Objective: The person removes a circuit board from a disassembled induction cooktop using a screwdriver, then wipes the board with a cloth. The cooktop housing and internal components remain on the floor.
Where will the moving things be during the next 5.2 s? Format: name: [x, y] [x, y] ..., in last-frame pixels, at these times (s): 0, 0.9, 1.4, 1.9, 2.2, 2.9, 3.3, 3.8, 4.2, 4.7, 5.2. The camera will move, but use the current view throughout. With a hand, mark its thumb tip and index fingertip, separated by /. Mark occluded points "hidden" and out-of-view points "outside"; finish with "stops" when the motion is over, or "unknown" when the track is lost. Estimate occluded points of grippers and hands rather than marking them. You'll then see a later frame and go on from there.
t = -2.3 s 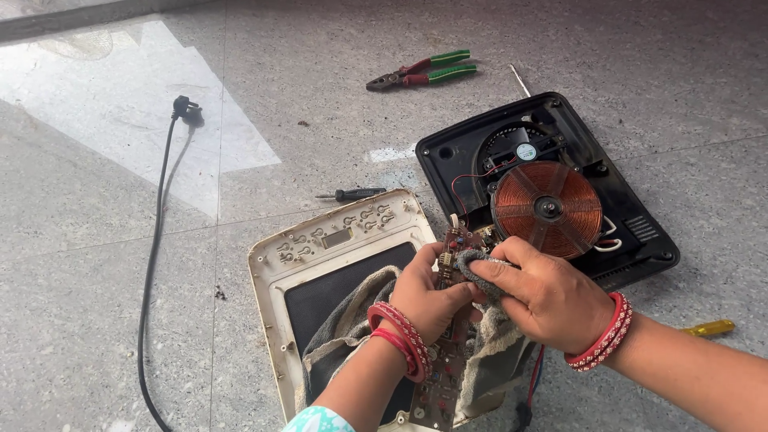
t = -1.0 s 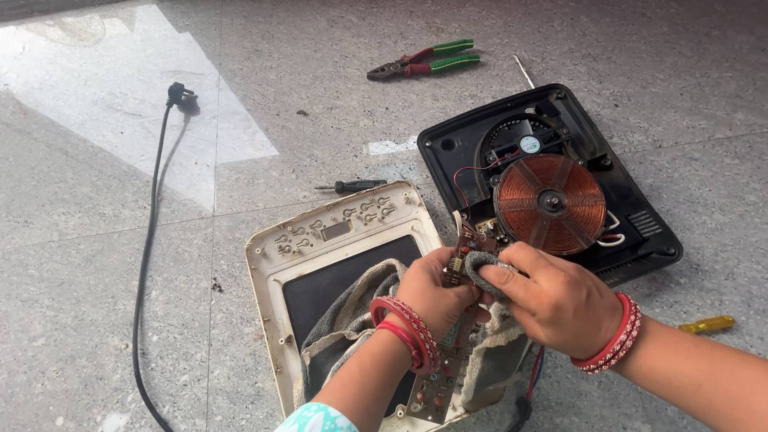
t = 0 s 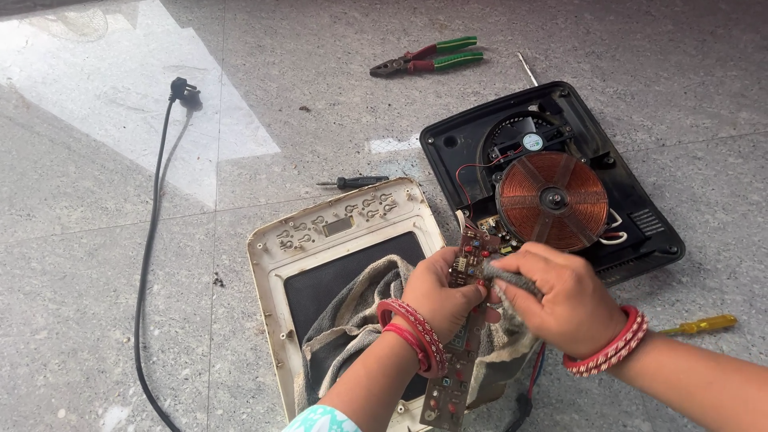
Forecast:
brown display circuit board: [463, 326] [464, 329] [469, 318] [471, 309] [466, 301] [463, 296] [472, 279] [469, 262] [463, 258] [457, 254] [452, 249]
grey and beige striped cloth: [502, 336] [512, 321] [509, 342] [506, 344] [500, 353] [511, 324] [507, 327] [504, 337] [494, 343] [491, 347] [485, 353]
left hand: [485, 288]/[487, 264] [485, 288]/[489, 265] [457, 234]/[481, 234] [454, 236]/[479, 226] [446, 231]/[470, 216] [433, 225]/[457, 214] [453, 259]/[460, 224] [454, 253]/[451, 197] [452, 252]/[448, 201] [443, 243]/[439, 196] [436, 239]/[428, 194]
right hand: [503, 284]/[497, 265] [522, 275]/[506, 252] [512, 308]/[497, 278] [513, 322]/[489, 289] [510, 339]/[481, 318] [524, 298]/[513, 273] [509, 292]/[502, 267] [521, 327]/[506, 291] [511, 327]/[488, 293] [512, 328]/[488, 300] [509, 340]/[481, 304]

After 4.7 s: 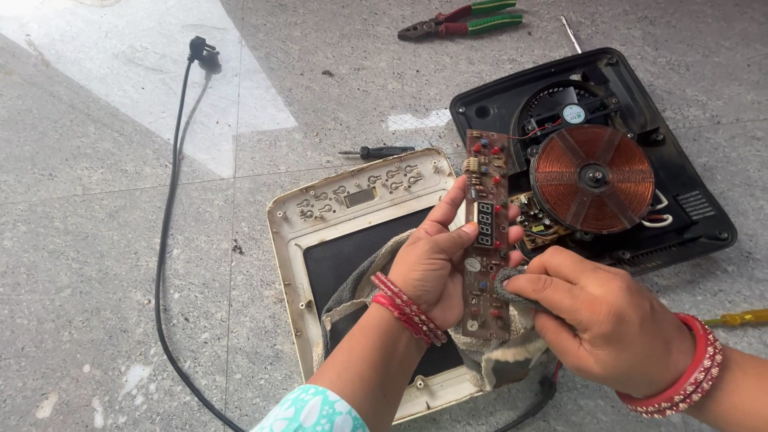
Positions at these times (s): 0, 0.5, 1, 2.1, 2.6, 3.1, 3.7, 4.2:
brown display circuit board: [486, 235] [481, 230] [481, 231] [473, 227] [467, 232] [478, 236] [495, 244] [483, 235]
grey and beige striped cloth: [518, 334] [511, 340] [510, 340] [504, 343] [491, 352] [505, 351] [510, 354] [514, 346]
left hand: [472, 222]/[469, 173] [465, 219]/[457, 171] [465, 218]/[460, 173] [454, 214]/[451, 174] [455, 216]/[444, 178] [459, 213]/[480, 195] [483, 223]/[506, 198] [459, 215]/[482, 194]
right hand: [542, 315]/[518, 285] [538, 327]/[510, 289] [538, 326]/[510, 293] [544, 347]/[516, 303] [535, 366]/[510, 337] [538, 352]/[519, 321] [535, 336]/[504, 310] [549, 331]/[528, 300]

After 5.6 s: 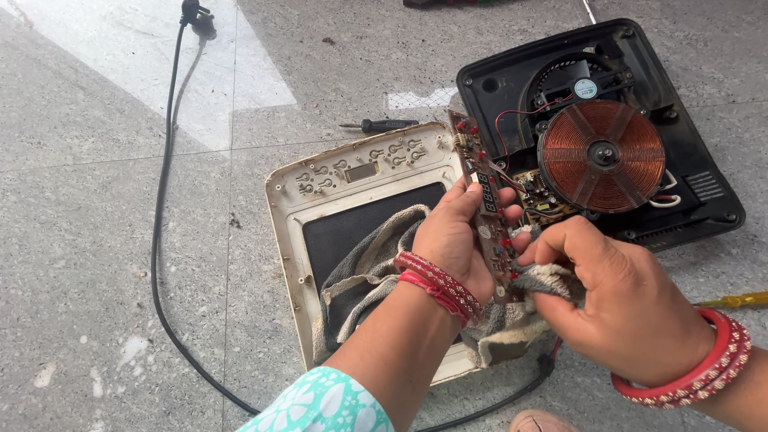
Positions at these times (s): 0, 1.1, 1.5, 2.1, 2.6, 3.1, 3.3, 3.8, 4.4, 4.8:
brown display circuit board: [487, 206] [480, 204] [482, 204] [483, 204] [487, 206] [480, 202] [490, 207] [499, 211] [501, 214] [492, 211]
grey and beige striped cloth: [516, 319] [504, 328] [510, 324] [507, 322] [503, 332] [503, 328] [513, 329] [515, 332] [517, 334] [513, 327]
left hand: [471, 185]/[493, 171] [462, 184]/[482, 173] [462, 184]/[483, 170] [464, 183]/[486, 171] [472, 186]/[491, 172] [464, 182]/[483, 170] [474, 187]/[494, 171] [490, 193]/[504, 180] [485, 191]/[503, 179] [474, 189]/[497, 177]
right hand: [539, 296]/[542, 255] [535, 326]/[547, 303] [544, 304]/[539, 282] [548, 308]/[535, 282] [528, 330]/[511, 303] [538, 327]/[518, 302] [546, 312]/[518, 288] [540, 315]/[529, 289] [540, 323]/[528, 296] [546, 305]/[540, 279]

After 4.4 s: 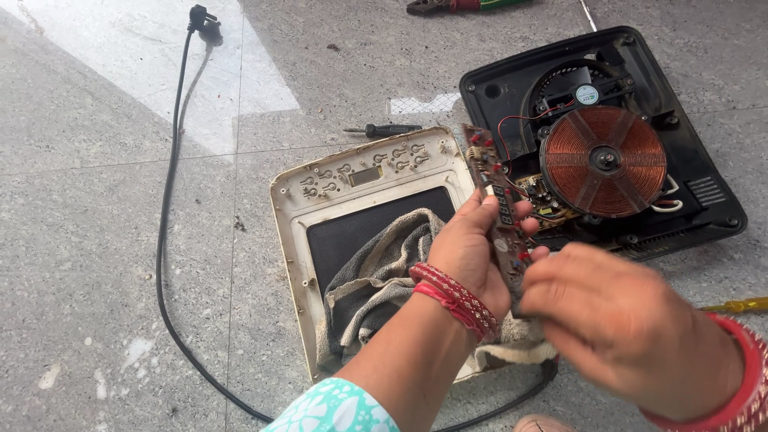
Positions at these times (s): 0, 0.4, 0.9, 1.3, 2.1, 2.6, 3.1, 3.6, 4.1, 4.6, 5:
brown display circuit board: [502, 220] [493, 216] [503, 219] [499, 224] [523, 237] [525, 234] [518, 245] [510, 239] [505, 238] stops
grey and beige striped cloth: [518, 338] [514, 332] [532, 335] [533, 333] [539, 333] [536, 344] [546, 323] [537, 332] [521, 348] [515, 348] [514, 350]
left hand: [486, 196]/[503, 184] [475, 194]/[498, 183] [485, 198]/[506, 182] [482, 205]/[505, 193] [505, 219]/[537, 197] [506, 223]/[541, 204] [499, 223]/[533, 220] [486, 217]/[524, 226] [482, 216]/[509, 212] stops
right hand: [541, 327]/[529, 301] [547, 309]/[541, 283] [553, 305]/[543, 285] [543, 307]/[526, 284] [542, 292]/[530, 271] [554, 314]/[525, 302] [542, 281]/[528, 268] [543, 297]/[514, 264] [545, 303]/[527, 267] [543, 306]/[525, 273] [545, 308]/[523, 280]

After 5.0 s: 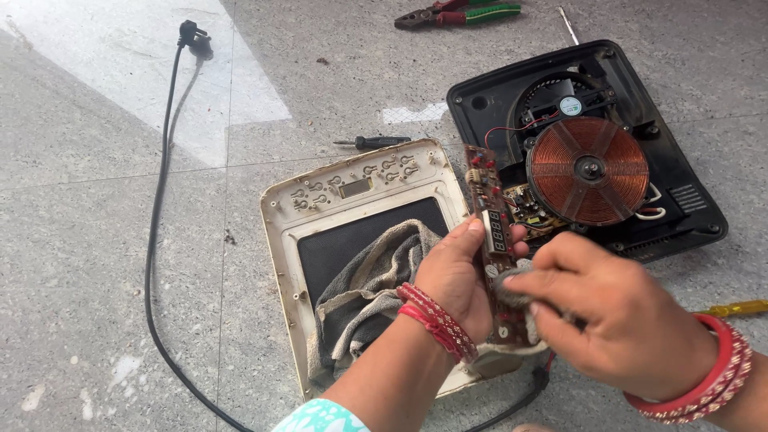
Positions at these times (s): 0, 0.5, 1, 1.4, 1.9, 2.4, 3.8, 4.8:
grey and beige striped cloth: [509, 355] [507, 356] [507, 357] [507, 359] [523, 344] [521, 340] [537, 334] [537, 336]
right hand: [538, 314]/[516, 286] [532, 319]/[511, 291] [536, 322]/[512, 293] [536, 330]/[510, 304] [542, 324]/[520, 299] [537, 326]/[520, 310] [538, 302]/[528, 266] [547, 316]/[522, 290]

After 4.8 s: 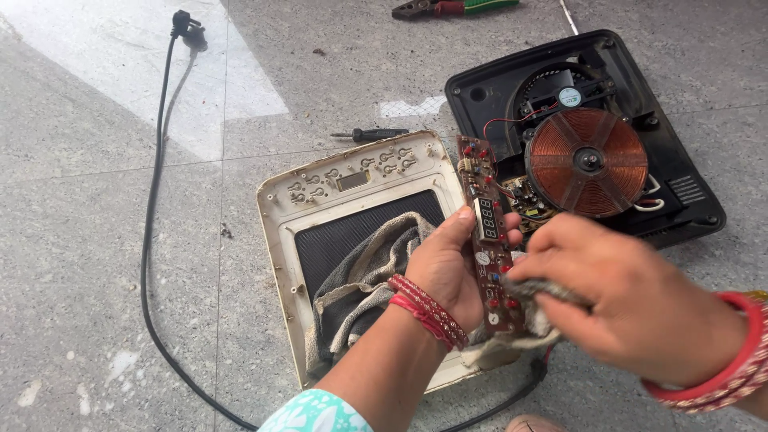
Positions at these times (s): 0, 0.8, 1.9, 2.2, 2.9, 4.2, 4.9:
brown display circuit board: [490, 233] [490, 232] [491, 231] [500, 236] [493, 235] [495, 239] [520, 263]
grey and beige striped cloth: [533, 329] [529, 331] [534, 329] [517, 348] [521, 342] [522, 349] [540, 344]
left hand: [462, 208]/[491, 206] [464, 209]/[500, 212] [465, 206]/[507, 214] [475, 212]/[510, 217] [470, 212]/[503, 214] [472, 217]/[501, 217] [501, 237]/[533, 227]
right hand: [543, 309]/[518, 283] [544, 321]/[522, 293] [549, 319]/[527, 285] [539, 323]/[517, 284] [536, 323]/[516, 298] [551, 364]/[531, 343] [537, 305]/[524, 276]

